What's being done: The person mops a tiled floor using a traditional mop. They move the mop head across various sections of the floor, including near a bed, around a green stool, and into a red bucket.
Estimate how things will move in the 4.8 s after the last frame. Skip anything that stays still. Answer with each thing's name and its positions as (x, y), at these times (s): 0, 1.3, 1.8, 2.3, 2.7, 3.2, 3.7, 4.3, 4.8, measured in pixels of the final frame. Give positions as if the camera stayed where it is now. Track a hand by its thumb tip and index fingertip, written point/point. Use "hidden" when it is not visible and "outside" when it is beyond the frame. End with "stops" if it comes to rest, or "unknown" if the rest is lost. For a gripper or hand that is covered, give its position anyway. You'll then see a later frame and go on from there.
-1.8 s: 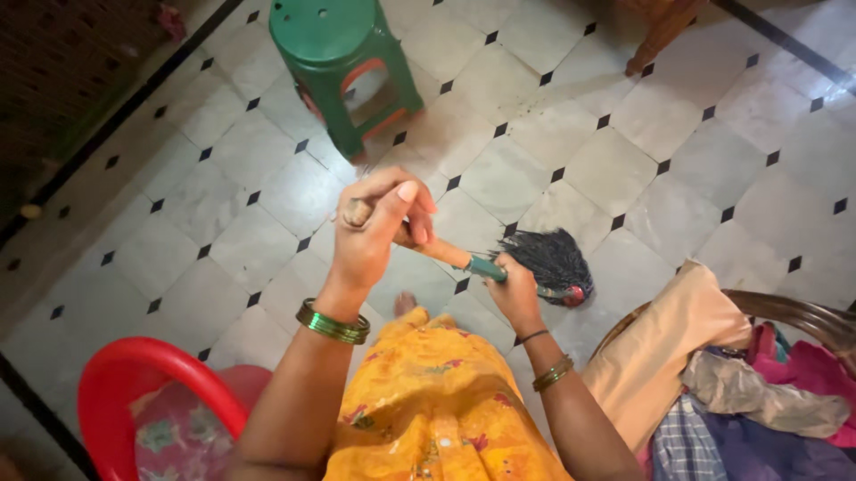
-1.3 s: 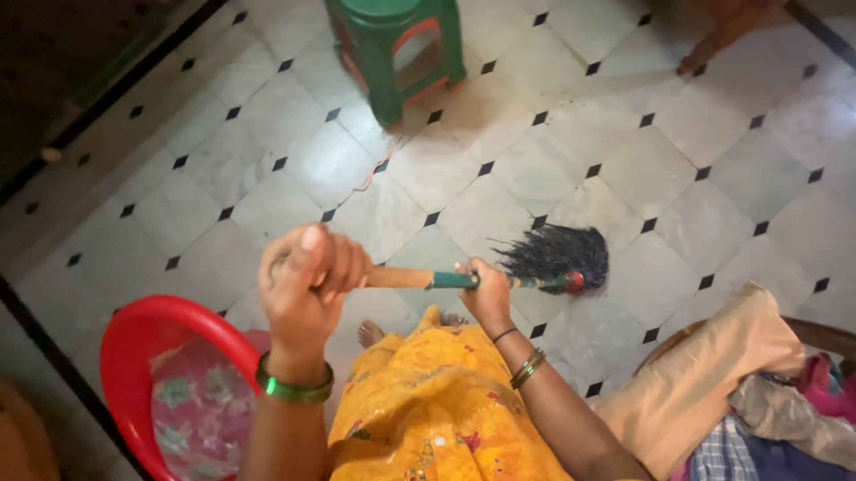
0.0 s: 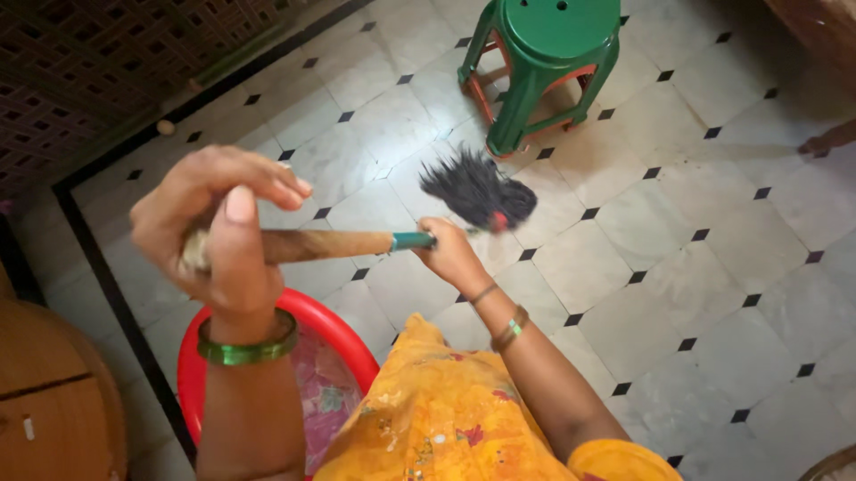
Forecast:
string mop with wooden and green handle: (415, 240) (306, 1) outside outside outside outside outside (329, 17) (374, 114)
left hand: (240, 199)/(275, 191) outside outside outside outside outside outside outside outside
right hand: (413, 245)/(424, 241) (313, 45)/(329, 46) (288, 48)/(299, 46) (280, 47)/(292, 60) outside/(241, 4) outside outside (363, 88)/(374, 100) (410, 158)/(419, 166)

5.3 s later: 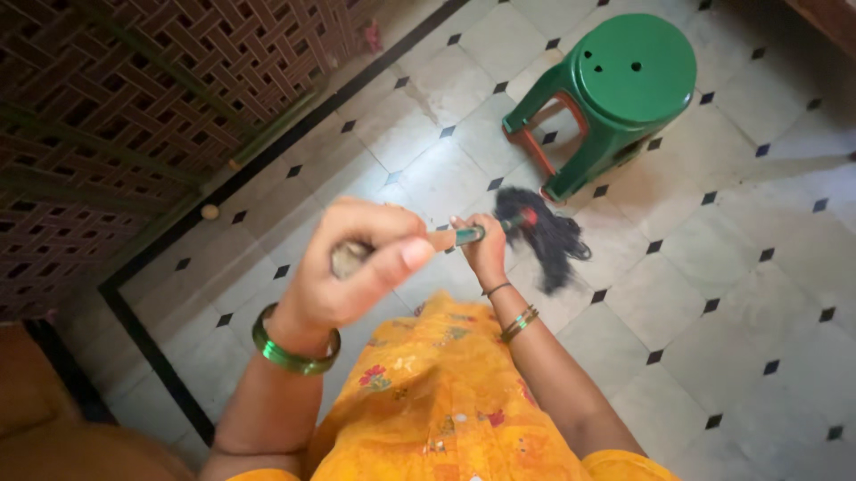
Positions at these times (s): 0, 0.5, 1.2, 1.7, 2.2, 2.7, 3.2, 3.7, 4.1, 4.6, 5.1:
string mop with wooden and green handle: (467, 237) (528, 270) (710, 379) (589, 348) (354, 251) (326, 241) (556, 283) (813, 457) (691, 455) (555, 312) (471, 274)
left hand: (416, 249)/(409, 261) (526, 241)/(522, 250) (745, 317)/(740, 332) (563, 311)/(573, 321) (259, 369)/(237, 392) (129, 291)/(166, 277) (487, 142)/(509, 151) outside (754, 393)/(760, 408) (469, 278)/(478, 292) unknown
right hand: (451, 220)/(470, 235) (486, 258)/(501, 257) (667, 364)/(674, 371) (578, 351)/(577, 351) (345, 243)/(362, 246) (329, 237)/(342, 236) (514, 285)/(525, 287) (710, 417)/(717, 426) (642, 438)/(644, 439) (519, 299)/(524, 301) (489, 285)/(495, 287)

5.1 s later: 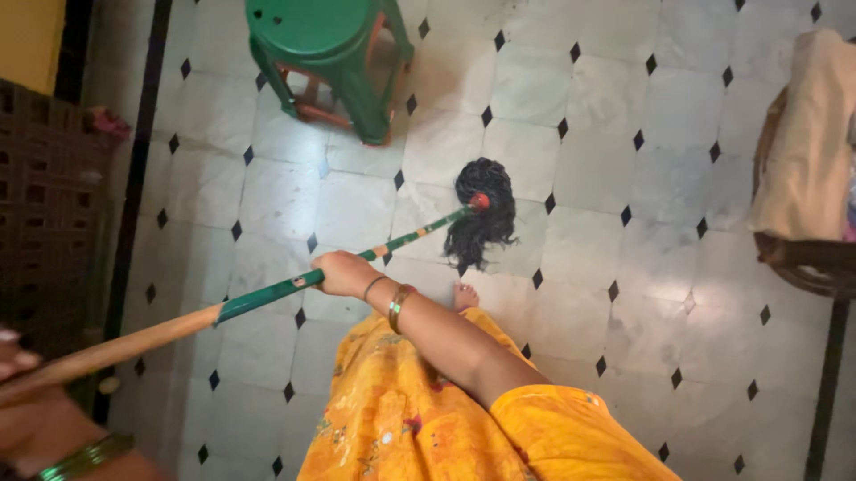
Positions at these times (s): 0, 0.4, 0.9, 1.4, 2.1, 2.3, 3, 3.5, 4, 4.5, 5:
string mop with wooden and green handle: (288, 287) (498, 216) (618, 262) (498, 219) (156, 398) (135, 387) (321, 288) (317, 330) (326, 264) (357, 250) (503, 234)
right hand: (311, 284)/(323, 279) (499, 224)/(504, 224) (601, 261)/(609, 262) (495, 212)/(498, 212) (193, 364)/(196, 359) (178, 359)/(175, 353) (341, 281)/(348, 272) (348, 296)/(349, 278) (326, 253)/(338, 244) (368, 244)/(379, 238) (496, 236)/(510, 235)

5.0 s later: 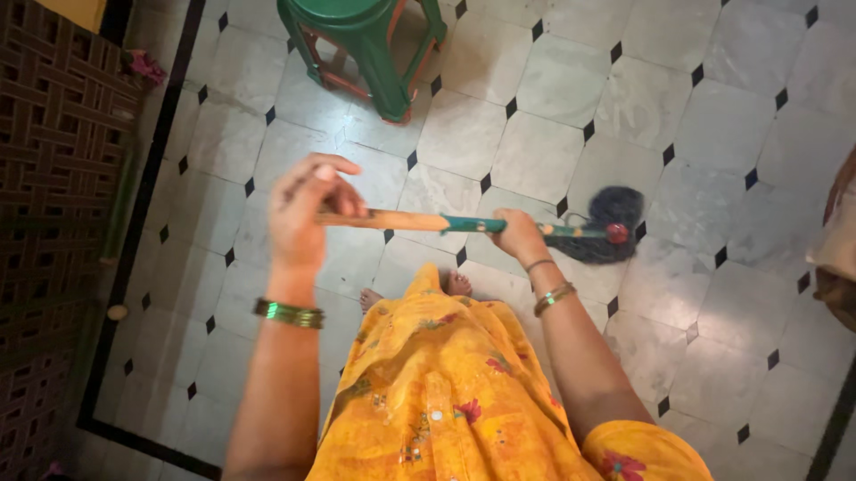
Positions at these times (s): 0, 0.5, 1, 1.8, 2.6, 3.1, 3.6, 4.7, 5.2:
string mop with wooden and green handle: (476, 224) (464, 262) (182, 300) outside (159, 329) (401, 277) (377, 304) (43, 337) outside
left hand: (325, 170)/(351, 176) (322, 224)/(341, 233) outside outside outside (282, 290)/(299, 286) (237, 332)/(253, 332) outside outside
right hand: (483, 228)/(497, 230) (489, 255)/(496, 259) (253, 271)/(261, 274) (60, 328)/(54, 317) (212, 311)/(224, 304) (427, 258)/(437, 254) (417, 287)/(423, 275) (142, 274)/(134, 263) (27, 343)/(34, 326)

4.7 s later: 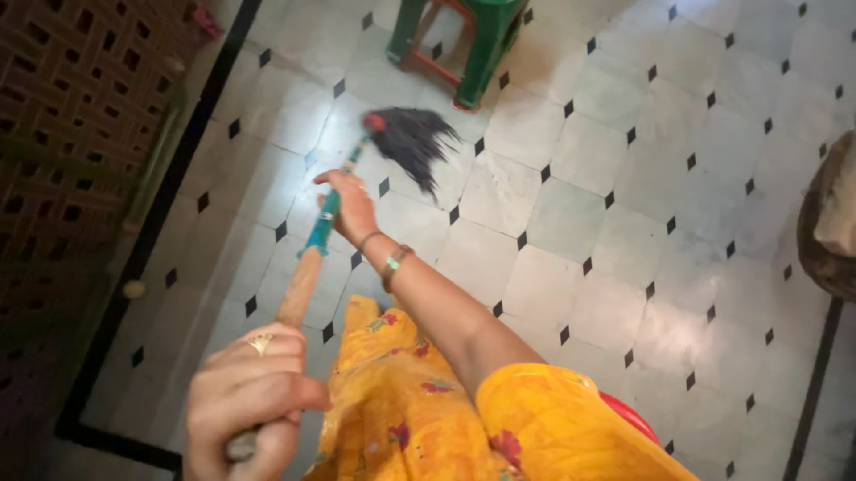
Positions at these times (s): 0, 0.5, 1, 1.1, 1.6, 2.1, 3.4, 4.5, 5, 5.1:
string mop with wooden and green handle: (322, 227) (238, 225) (253, 154) (245, 135) (205, 122) (227, 82) (213, 176) outside outside outside
left hand: (285, 432)/(308, 398) (70, 340)/(117, 297) (309, 228)/(279, 238) (301, 189)/(289, 193) (271, 142)/(239, 161) (298, 97)/(294, 98) (303, 157)/(298, 165) outside outside outside
right hand: (321, 201)/(317, 187) (244, 251)/(252, 231) (250, 171)/(237, 152) (244, 162)/(235, 137) (215, 163)/(241, 157) (224, 118)/(228, 104) (206, 203)/(222, 198) outside outside outside

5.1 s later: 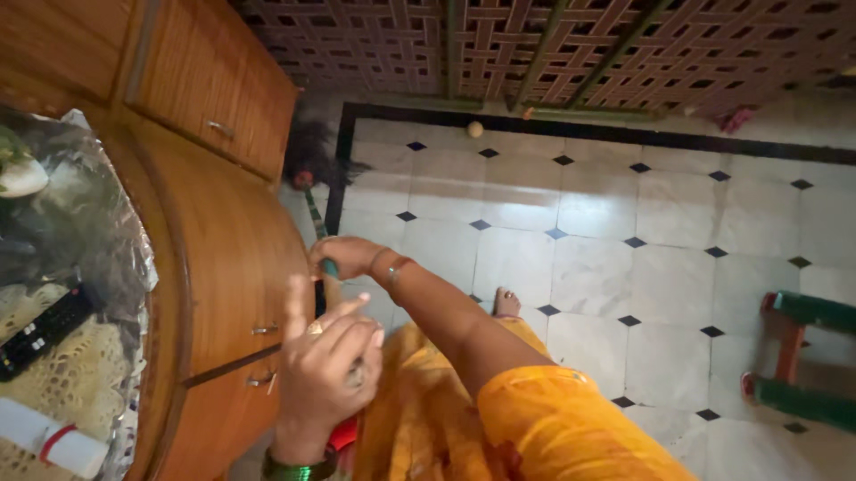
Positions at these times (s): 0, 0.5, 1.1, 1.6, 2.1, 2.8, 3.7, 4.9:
string mop with wooden and green handle: (329, 267) (337, 224) (561, 185) (527, 176) (421, 190) (480, 161) (639, 199) (364, 265)
left hand: (365, 328)/(361, 337) (309, 283)/(319, 295) (521, 176)/(531, 190) (481, 180)/(473, 212) (362, 248)/(374, 258) (356, 152)/(365, 135) (609, 140)/(627, 123) (370, 399)/(386, 390)
right hand: (314, 279)/(316, 274) (335, 235)/(321, 231) (528, 195)/(539, 198) (495, 178)/(510, 188) (396, 199)/(410, 198) (472, 175)/(468, 171) (605, 201)/(614, 214) (354, 248)/(361, 237)

